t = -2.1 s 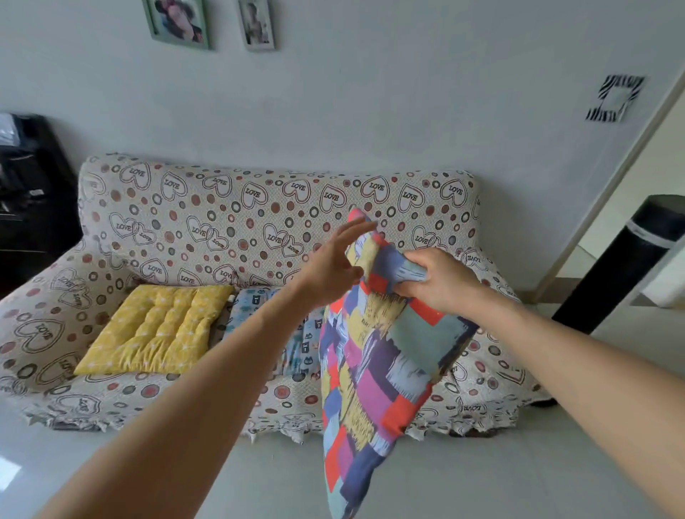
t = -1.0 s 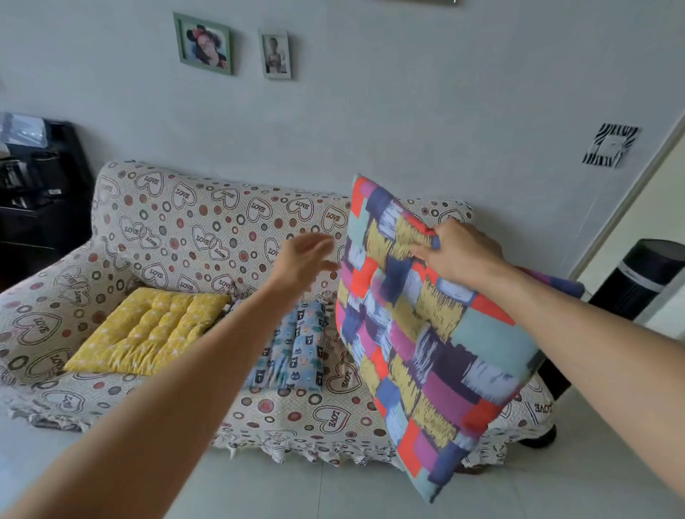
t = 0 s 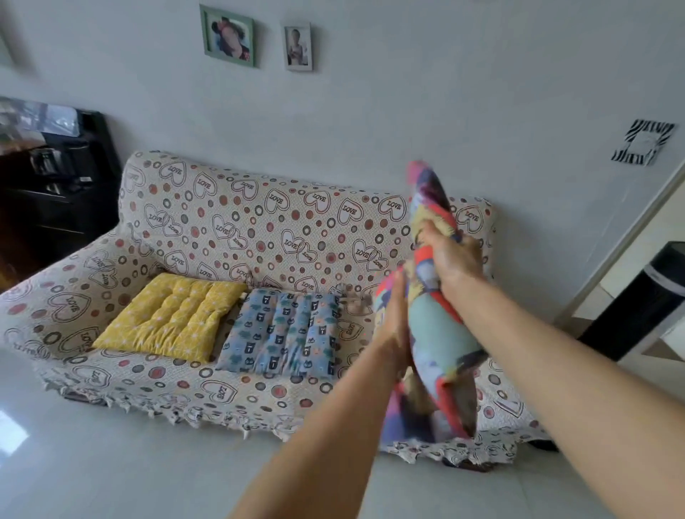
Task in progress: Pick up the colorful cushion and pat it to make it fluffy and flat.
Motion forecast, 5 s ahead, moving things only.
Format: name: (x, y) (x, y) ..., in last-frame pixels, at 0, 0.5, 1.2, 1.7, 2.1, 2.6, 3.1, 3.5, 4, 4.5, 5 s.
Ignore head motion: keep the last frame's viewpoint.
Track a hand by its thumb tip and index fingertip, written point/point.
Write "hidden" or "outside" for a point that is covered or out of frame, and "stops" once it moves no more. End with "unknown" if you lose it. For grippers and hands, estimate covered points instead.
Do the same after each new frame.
colorful patchwork cushion: (430, 316) (423, 290) (446, 314) (436, 312) (422, 308) (406, 304) (397, 308) (391, 291) (402, 289) (404, 292) (404, 303)
left hand: (408, 273)/(437, 290) (378, 295)/(377, 311) (319, 302)/(338, 311) unknown
right hand: (423, 223)/(426, 233) (429, 199)/(437, 217) (409, 228)/(409, 233) (399, 230)/(401, 238) unknown

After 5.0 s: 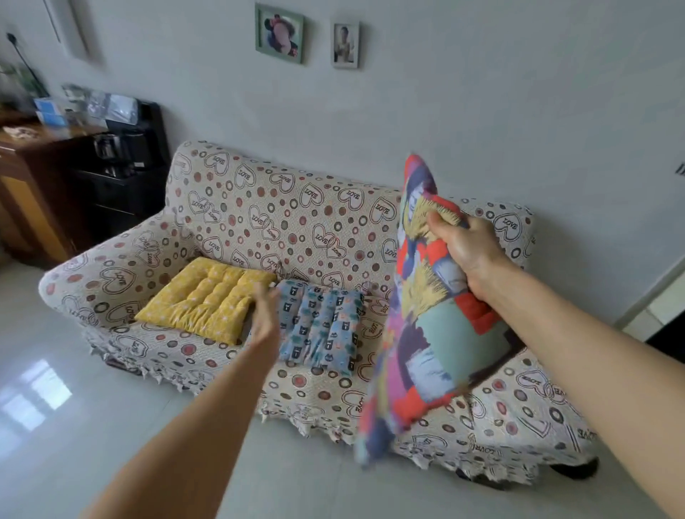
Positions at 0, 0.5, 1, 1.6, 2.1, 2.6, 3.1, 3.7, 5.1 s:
colorful patchwork cushion: (437, 305) (450, 313) (444, 312) (442, 306) (442, 316) (439, 316) (433, 319) (446, 311) (418, 380)
left hand: (255, 278)/(273, 287) (234, 282)/(259, 287) (253, 267)/(290, 269) (239, 283)/(261, 287) (253, 283)/(280, 290) (279, 272)/(308, 276) (296, 274)/(334, 281) (281, 285)/(308, 289) (416, 267)/(399, 245)
right hand: (425, 214)/(424, 221) (431, 221)/(431, 231) (437, 212)/(439, 225) (458, 214)/(457, 226) (438, 216)/(437, 223) (443, 223)/(445, 233) (413, 206)/(412, 203) (449, 212)/(446, 218) (420, 281)/(419, 265)

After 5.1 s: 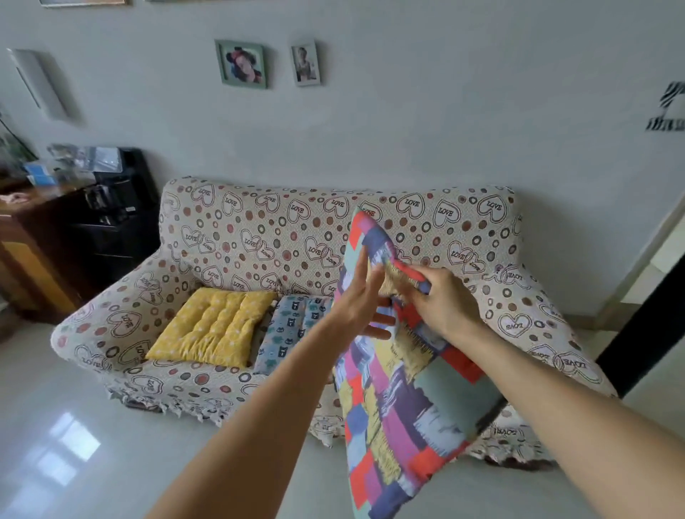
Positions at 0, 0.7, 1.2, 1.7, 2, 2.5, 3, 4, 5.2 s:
colorful patchwork cushion: (405, 369) (389, 310) (390, 306) (374, 306) (378, 301) (348, 288) (327, 290) (359, 270) (370, 267)
left hand: (385, 264)/(369, 245) (393, 282)/(388, 273) (384, 243)/(403, 225) (379, 235)/(399, 212) (369, 233)/(388, 204) (343, 223)/(354, 194) (347, 202)/(342, 178) (355, 196)/(345, 192) (347, 220)/(337, 191)
right hand: (391, 276)/(390, 262) (359, 328)/(368, 307) (461, 271)/(449, 270) (434, 272)/(420, 264) (552, 240)/(547, 240) (468, 265)/(462, 262) (419, 268)/(408, 261) (406, 339)/(392, 335) (485, 243)/(438, 252)

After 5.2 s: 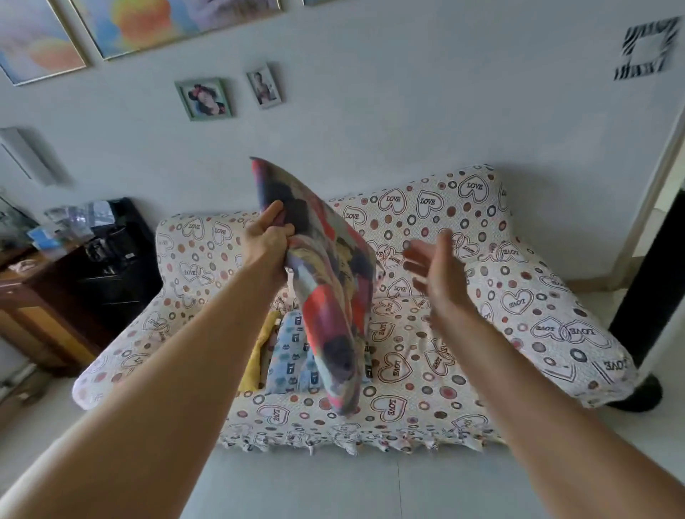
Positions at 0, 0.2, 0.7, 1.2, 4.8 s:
colorful patchwork cushion: (326, 278) (333, 307) (331, 317) (317, 338) (293, 293)
left hand: (293, 239)/(281, 212) (314, 245)/(306, 216) (317, 253)/(317, 222) (304, 245)/(308, 210) (276, 233)/(260, 214)
right hand: (427, 236)/(388, 252) (532, 203)/(543, 202) (523, 168)/(531, 173) (484, 158)/(490, 159) (414, 292)/(414, 277)

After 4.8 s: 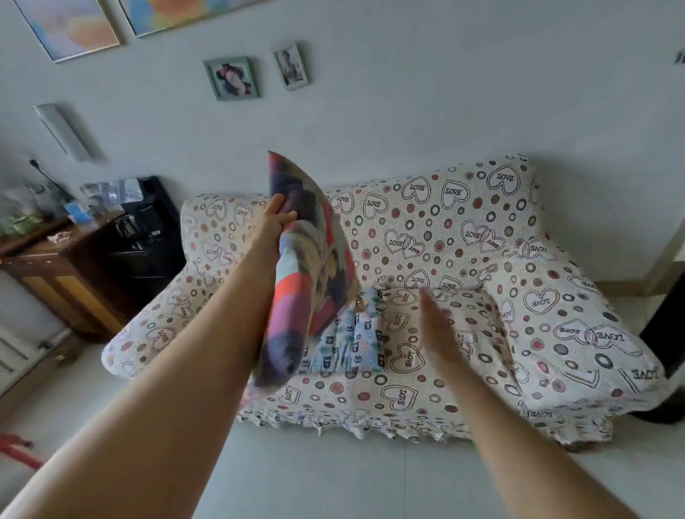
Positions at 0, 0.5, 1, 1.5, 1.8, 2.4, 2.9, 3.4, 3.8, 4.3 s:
colorful patchwork cushion: (310, 278) (325, 311) (329, 333) (364, 344) (373, 327) (426, 306) (486, 348) (478, 331) (462, 305) (450, 318)
left hand: (297, 217)/(281, 196) (298, 240)/(284, 219) (309, 254)/(297, 233) (323, 266)/(314, 236) (343, 263)/(340, 234) (343, 338)/(363, 366) (371, 338)/(389, 361) (396, 297)/(391, 326) (403, 282)/(398, 295) (404, 303)/(402, 312)
right hand: (434, 285)/(435, 269) (391, 257)/(380, 260) (375, 230)/(352, 250) (333, 309)/(335, 290) (363, 270)/(370, 262) (425, 239)/(432, 231) (534, 293)/(525, 281) (535, 295)/(534, 288) (510, 289)/(510, 284) (490, 310)/(493, 308)

